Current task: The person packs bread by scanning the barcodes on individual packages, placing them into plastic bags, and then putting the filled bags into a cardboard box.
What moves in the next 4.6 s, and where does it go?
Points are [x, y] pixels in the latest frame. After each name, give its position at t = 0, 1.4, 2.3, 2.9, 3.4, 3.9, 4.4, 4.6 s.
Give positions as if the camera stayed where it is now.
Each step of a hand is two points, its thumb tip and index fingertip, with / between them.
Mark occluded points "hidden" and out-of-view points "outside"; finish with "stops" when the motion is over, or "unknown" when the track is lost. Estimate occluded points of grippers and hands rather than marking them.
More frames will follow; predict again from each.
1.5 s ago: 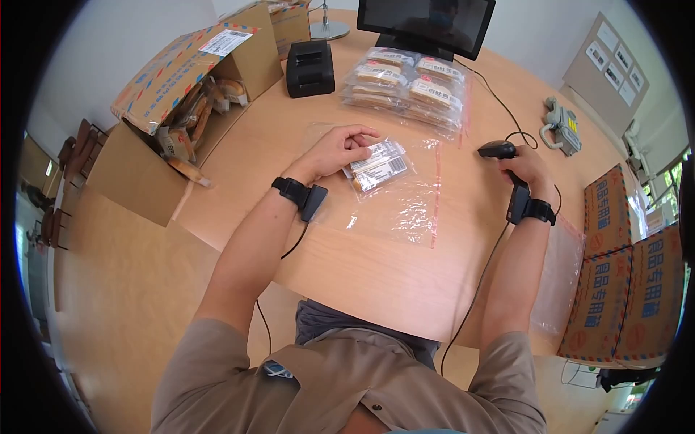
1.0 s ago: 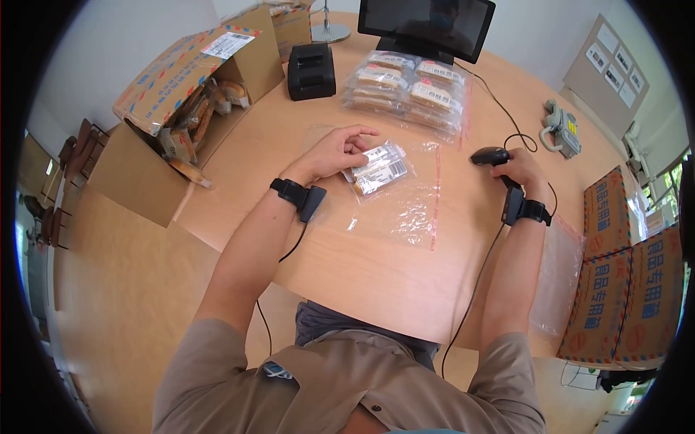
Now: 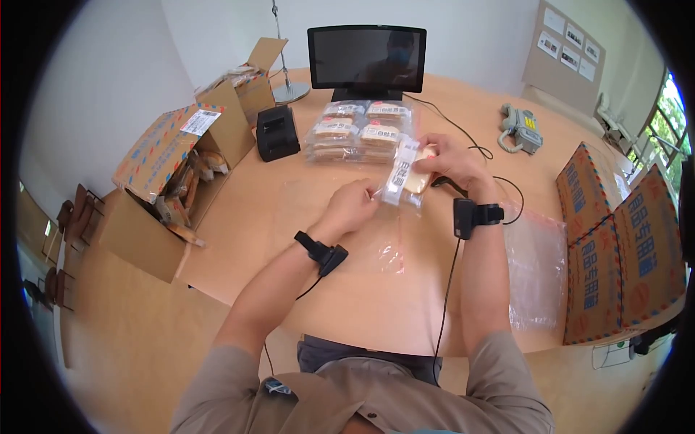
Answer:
wrapped bread slice: [409, 171] [409, 182] [385, 204] [340, 202] [306, 200] [305, 190] [305, 181] [305, 178]
clear plastic bag with red strip: [347, 230] [342, 222] [329, 213] [306, 218] [303, 220] [321, 219] [317, 213] [318, 213]
left hand: [382, 196]/[374, 197] [376, 207]/[369, 212] [380, 196]/[380, 191] [376, 189]/[373, 188] [371, 186]/[368, 185] [335, 172]/[331, 171] [309, 204]/[294, 189] [308, 206]/[292, 191]
right hand: [413, 167]/[414, 156] [415, 175]/[412, 167] [385, 189]/[375, 183] [368, 179]/[361, 180] [355, 218]/[353, 213] [346, 212]/[335, 190] [348, 216]/[330, 207] [349, 215]/[335, 204]

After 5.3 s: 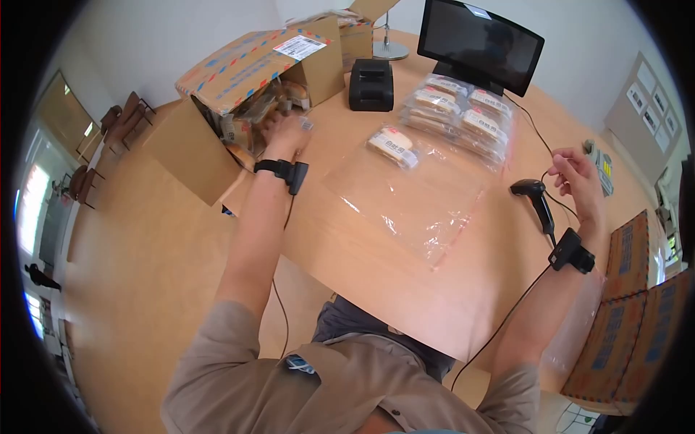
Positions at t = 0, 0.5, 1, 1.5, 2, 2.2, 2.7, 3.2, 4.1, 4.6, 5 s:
black handheld barcode scanner: [538, 200] [535, 193] [530, 183] [478, 161] [475, 160] [475, 160] [515, 161] [529, 183] [536, 195] stops
wrapped bread slice: [303, 125] [312, 131] [441, 166] [442, 168] [440, 169] [440, 169] [441, 171] [440, 170] [473, 184] [521, 171] [526, 188]
clear plastic bag with red strip: [404, 195] [404, 195] [404, 195] [404, 195] [404, 195] [404, 195] [404, 195] [404, 195] [404, 195] [417, 183] [417, 181]
left hand: [309, 135]/[291, 112] [314, 135]/[300, 119] [440, 172]/[433, 145] [439, 177]/[436, 152] [439, 177]/[435, 152] unknown
right hand: [557, 160]/[553, 157] [532, 203]/[543, 202] [524, 196]/[532, 198] [475, 177]/[478, 175] [474, 175]/[478, 171] [474, 175]/[478, 172] [510, 174]/[513, 177] [524, 195]/[525, 193] [486, 160]/[470, 152] [527, 168]/[522, 158] [525, 153]/[517, 154]

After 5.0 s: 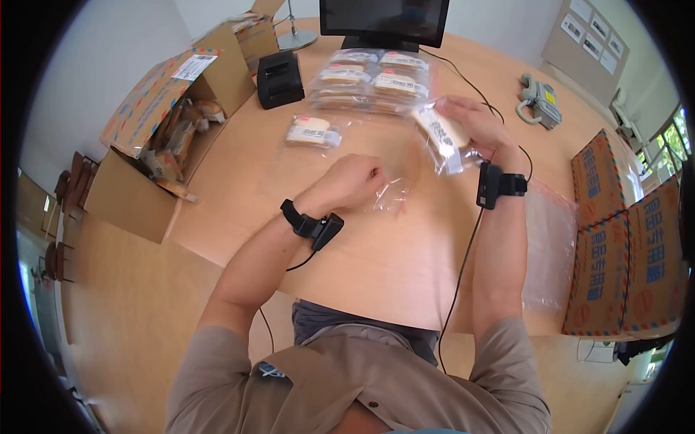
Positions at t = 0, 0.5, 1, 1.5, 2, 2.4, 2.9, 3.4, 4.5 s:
black handheld barcode scanner: [471, 141] [471, 141] [471, 141] [471, 141] [471, 141] [471, 141] [471, 141] [464, 133] [448, 106]
wrapped bread slice: [445, 136] [392, 187] [341, 178] [292, 171] [289, 169] [276, 163] stops
wrapped bread slice: [176, 189] [176, 189] [176, 189] [176, 189] [176, 189] [176, 189] [187, 191] [263, 135] [367, 145]
clear plastic bag with red strip: [337, 161] [319, 165] [308, 166] [313, 165] [313, 163] [311, 171] [330, 182] stops
left hand: [385, 180]/[373, 181] [382, 157]/[382, 152] [382, 158]/[383, 151] [381, 158]/[375, 156] [384, 158]/[379, 152] [338, 190]/[334, 184] [187, 189]/[186, 173] [263, 125]/[262, 117] [363, 150]/[341, 109]
right hand: [441, 100]/[436, 104] [382, 168]/[374, 167] [376, 166]/[365, 163] [365, 165]/[358, 163] [359, 161]/[350, 161] [429, 112]/[417, 110] [482, 103]/[478, 102] [462, 131]/[476, 125] [446, 121]/[447, 119]

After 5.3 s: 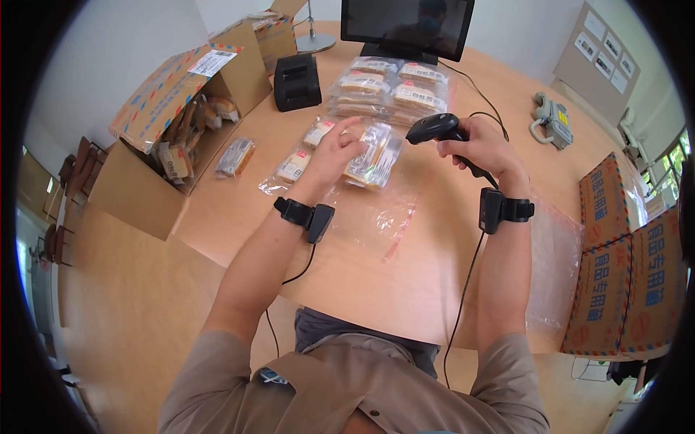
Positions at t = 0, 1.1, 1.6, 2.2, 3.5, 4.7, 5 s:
black handheld barcode scanner: [442, 129] [422, 145] [479, 146] [481, 151] hidden [479, 155] [479, 155]
wrapped bread slice: [371, 155] [372, 170] [375, 171] [377, 160] [437, 152] [393, 190] [388, 165]
clear plastic bag with red strip: [353, 197] [353, 197] [353, 197] [353, 197] [341, 183] [342, 175] [343, 173]
left hand: [365, 146]/[355, 117] [369, 157]/[371, 144] [369, 159]/[371, 145] [368, 156]/[378, 141] [395, 195]/[384, 192] [397, 167]/[391, 167] [395, 169]/[389, 170]
right hand: [442, 150]/[444, 147] [430, 163]/[436, 161] [476, 159]/[478, 158] [482, 156]/[494, 147] [440, 138]/[430, 124] [408, 175]/[391, 165] [413, 162]/[413, 160]

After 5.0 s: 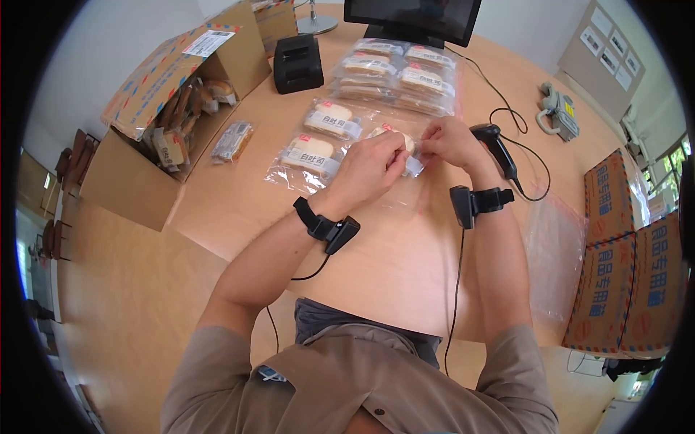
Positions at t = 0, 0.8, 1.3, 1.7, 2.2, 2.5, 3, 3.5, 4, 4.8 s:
black handheld barcode scanner: [494, 143] [494, 143] [494, 143] [494, 143] [489, 139] [487, 138] [485, 110] [424, 114] [418, 117] [488, 130]
wrapped bread slice: [397, 150] [366, 128] [379, 135] stops
wrapped bread slice: [232, 141] [232, 141] [232, 141] [232, 141] [236, 139] [235, 134] [361, 116] [370, 129] stops
clear plastic bag with red strip: [350, 157] [339, 155] [337, 153] [344, 154] [366, 168] stops
left hand: [404, 155]/[397, 155] [403, 151]/[398, 151] [402, 152]/[396, 152] [400, 173]/[407, 158] [235, 138]/[223, 126] [241, 146]/[225, 131] [362, 120]/[360, 107] [366, 133]/[366, 116] stops
right hand: [420, 148]/[420, 146] [409, 170]/[408, 160] [405, 173]/[405, 172] [476, 123]/[471, 120] [489, 142]/[498, 130] [484, 151]/[487, 142] [478, 119]/[479, 124] [419, 130]/[427, 134] [414, 137]/[421, 130] [482, 140]/[488, 146]

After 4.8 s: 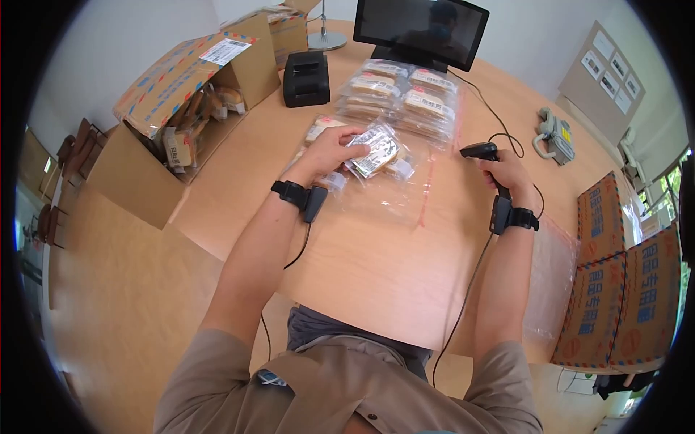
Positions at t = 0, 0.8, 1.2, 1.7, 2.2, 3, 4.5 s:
black handheld barcode scanner: [484, 154] [486, 163] [493, 166] stops
wrapped bread slice: [372, 150] [380, 131] [375, 157] [401, 168] [445, 141] [438, 186] [384, 197]
clear plastic bag with red strip: [369, 184] [369, 184] [369, 184] [369, 184] [370, 173] [368, 172] [359, 173]
left hand: [369, 150]/[370, 138] [366, 135]/[374, 121] [374, 145]/[373, 149] [389, 138]/[398, 126] [415, 185]/[400, 181] [400, 173]/[389, 178] [388, 193]/[388, 154]
right hand: [479, 163]/[484, 169] [488, 159]/[500, 156] [413, 131]/[402, 137] [410, 155]/[406, 153] [452, 144]/[447, 133] [441, 177]/[439, 178] [435, 163]/[438, 170]

